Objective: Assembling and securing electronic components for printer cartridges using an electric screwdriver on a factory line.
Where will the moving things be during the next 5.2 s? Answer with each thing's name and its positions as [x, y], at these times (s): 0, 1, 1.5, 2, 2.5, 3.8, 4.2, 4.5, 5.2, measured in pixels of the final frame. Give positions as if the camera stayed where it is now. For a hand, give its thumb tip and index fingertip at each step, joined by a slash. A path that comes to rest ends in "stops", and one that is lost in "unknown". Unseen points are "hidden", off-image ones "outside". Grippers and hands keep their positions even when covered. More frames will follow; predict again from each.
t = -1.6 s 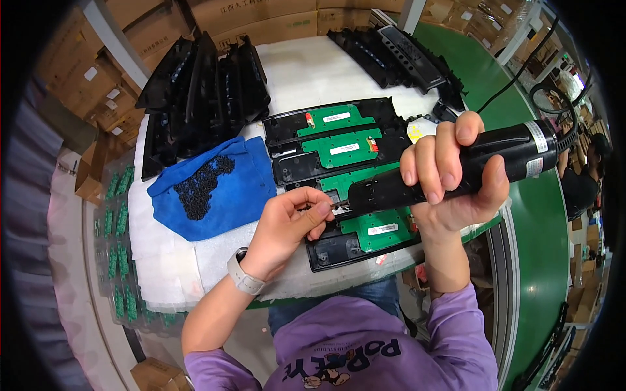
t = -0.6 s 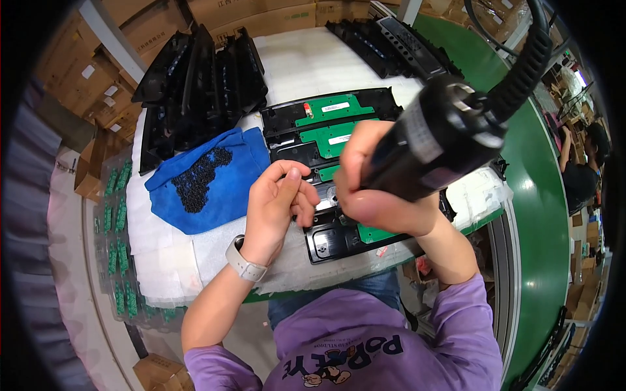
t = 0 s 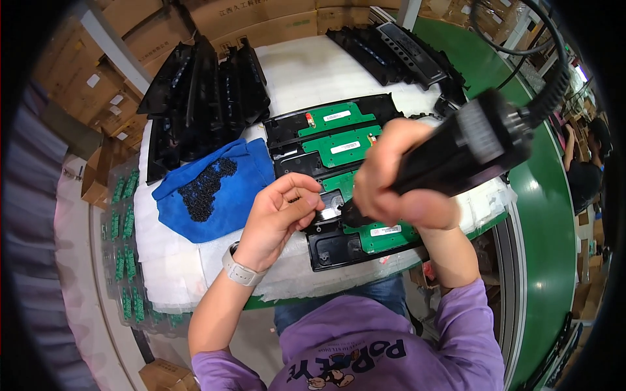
black electric screwdriver: [435, 164] [460, 161] [461, 155] [439, 184] [469, 173] [459, 199] [460, 214] [453, 224] [469, 175]
left hand: [315, 195]/[316, 187] [332, 218]/[336, 221] [299, 184]/[311, 181] [306, 186]/[317, 198] [326, 199]/[325, 209] [305, 189]/[318, 184] [312, 189]/[324, 197] [325, 198]/[331, 198] [347, 224]/[345, 220]
right hand: [398, 203]/[392, 170] [503, 156]/[464, 130] [417, 198]/[407, 168] [404, 216]/[404, 187] [454, 211]/[429, 176] [420, 270]/[404, 213] [406, 269]/[416, 244] [394, 277]/[411, 254] [533, 169]/[502, 142]

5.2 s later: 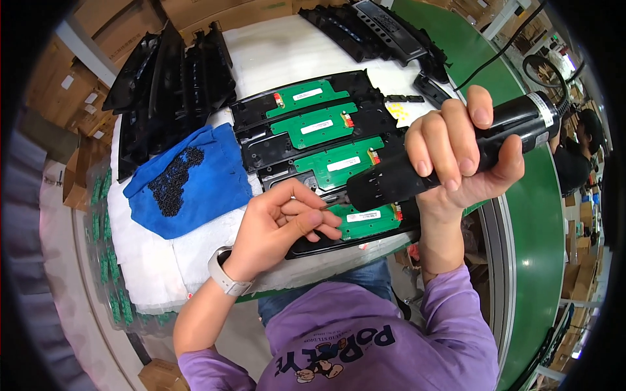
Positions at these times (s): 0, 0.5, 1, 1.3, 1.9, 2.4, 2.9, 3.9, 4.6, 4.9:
black electric screwdriver: [455, 153] [448, 151] [449, 142] [481, 132] [452, 121] [479, 138] [463, 153] [494, 147] [472, 145] [468, 162]
left hand: [319, 210]/[318, 207] [322, 222]/[319, 213] [316, 210]/[314, 192] [280, 178]/[291, 170] [289, 180]/[301, 192] [299, 193]/[293, 183] [315, 209]/[320, 199] [176, 191]/[168, 184] [233, 166]/[240, 169] [317, 188]/[318, 185]
right hand: [528, 148]/[493, 116] [494, 130]/[459, 109] [490, 103]/[465, 92] [463, 154]/[436, 124] [409, 152]/[412, 138] [453, 172]/[437, 139] [516, 160]/[475, 129] [472, 188]/[448, 148] [423, 184]/[423, 156] [415, 195]/[421, 170]

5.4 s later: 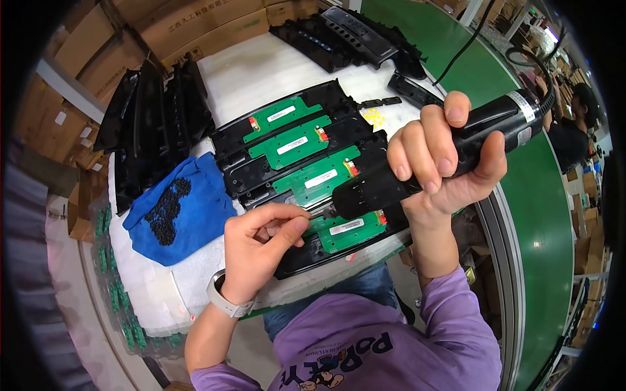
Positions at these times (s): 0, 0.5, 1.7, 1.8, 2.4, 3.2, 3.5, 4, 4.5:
black electric screwdriver: [442, 153] [433, 159] [445, 197] [439, 212] [440, 170] [430, 154] [452, 156] [480, 153] [477, 139]
left hand: [303, 221]/[304, 216] [303, 226]/[306, 218] [308, 226]/[312, 217] [308, 225]/[313, 214] [308, 226]/[313, 215] [268, 215]/[257, 181] [249, 218]/[250, 211] [260, 236]/[252, 228] [261, 238]/[252, 231]
right hand: [508, 136]/[463, 113] [503, 139]/[458, 116] [415, 267]/[393, 217] [398, 289]/[387, 245] [512, 168]/[464, 141] [482, 129]/[440, 112] [491, 161]/[443, 129] [481, 181]/[444, 134] [448, 166]/[431, 136]

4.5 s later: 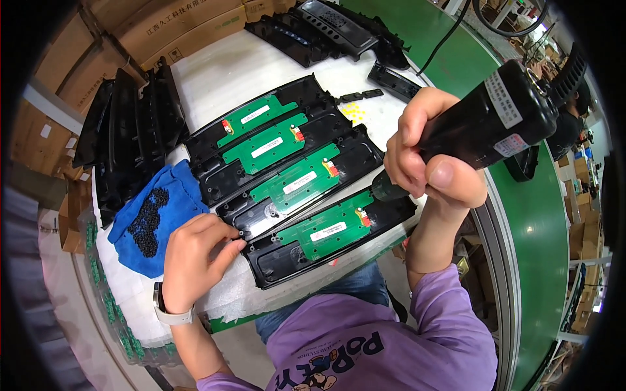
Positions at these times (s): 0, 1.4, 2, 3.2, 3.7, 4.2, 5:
black electric screwdriver: [465, 135] [418, 133] [280, 222] [366, 184] [366, 171] [397, 174] [445, 180]
black panel with green circuit board: [295, 187] [300, 182] [277, 192] [299, 182] stops
left hand: [240, 245]/[230, 239] [246, 243]/[235, 243] [219, 211]/[219, 219] [254, 236]/[255, 225] [265, 240]/[263, 230] [264, 236]/[261, 229] [311, 287]/[301, 229]
right hand: [432, 167]/[411, 132] [368, 173]/[378, 152] [236, 283]/[227, 221] [433, 170]/[367, 130] [395, 139]/[355, 120] unknown

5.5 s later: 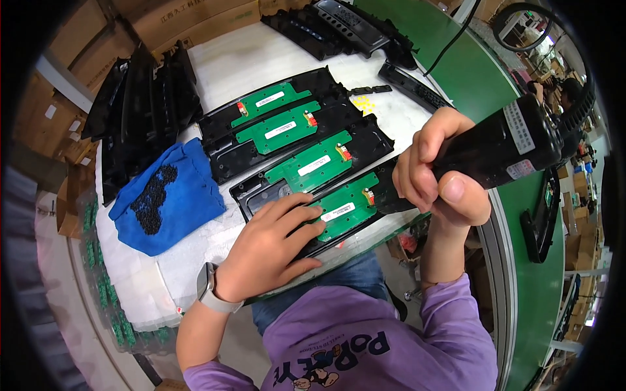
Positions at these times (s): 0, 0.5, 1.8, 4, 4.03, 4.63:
black electric screwdriver: [469, 158] [451, 165] [429, 125] stops
black panel with green circuit board: [334, 216] [332, 217] [308, 168] [247, 166] [245, 172] [260, 195]
black panel with green circuit board: [265, 102] [265, 102] [265, 102] [281, 135] [279, 138] [304, 159]
left hand: [317, 266]/[322, 228] [316, 266]/[322, 229] [263, 222]/[233, 199] [305, 155]/[321, 157] [305, 156]/[322, 157] [325, 188]/[335, 174]
right hand: [451, 180]/[428, 142] [417, 196]/[416, 163] [368, 142]/[379, 112] [285, 103]/[284, 93] [286, 111]/[283, 96] [322, 183]/[303, 133]

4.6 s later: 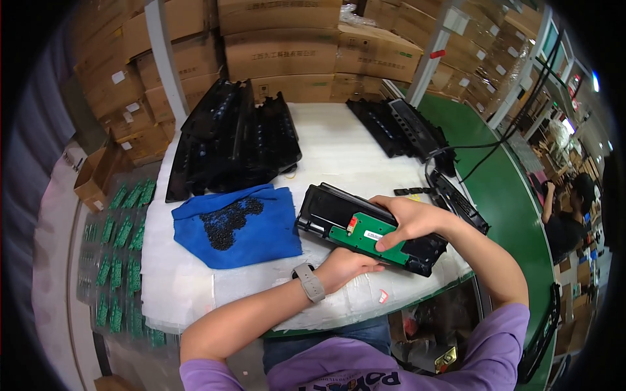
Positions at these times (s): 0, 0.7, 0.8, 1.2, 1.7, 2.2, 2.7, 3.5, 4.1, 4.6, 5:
black panel with green circuit board: [364, 244] [534, 269] [531, 271] [537, 269] stops
black panel with round button holes: [414, 127] [414, 127] [414, 127] [406, 125] [401, 135] [363, 243] [370, 247] [364, 249] stops
dark button strip: [413, 191] [413, 191] [413, 191] [413, 191] [413, 191] [413, 191] [407, 189] [421, 199] [398, 217] [371, 238] [375, 226]
left hand: [377, 256]/[384, 248] [382, 268]/[387, 263] [382, 267]/[388, 263] [377, 268]/[383, 264] [377, 276]/[381, 272] [355, 260]/[357, 221] [361, 247]/[354, 217] [344, 230]/[345, 222] [345, 229]/[346, 227] [347, 243]/[351, 208] [344, 228]/[347, 220]
right hand: [383, 250]/[371, 212] [528, 261]/[540, 245] [521, 253]/[531, 241] [424, 150]/[428, 133] [407, 136]/[407, 129] [397, 252]/[398, 245] [405, 192]/[406, 186] [419, 210]/[418, 193] [417, 196]/[418, 194] [384, 230]/[380, 227] [380, 218]/[380, 217]

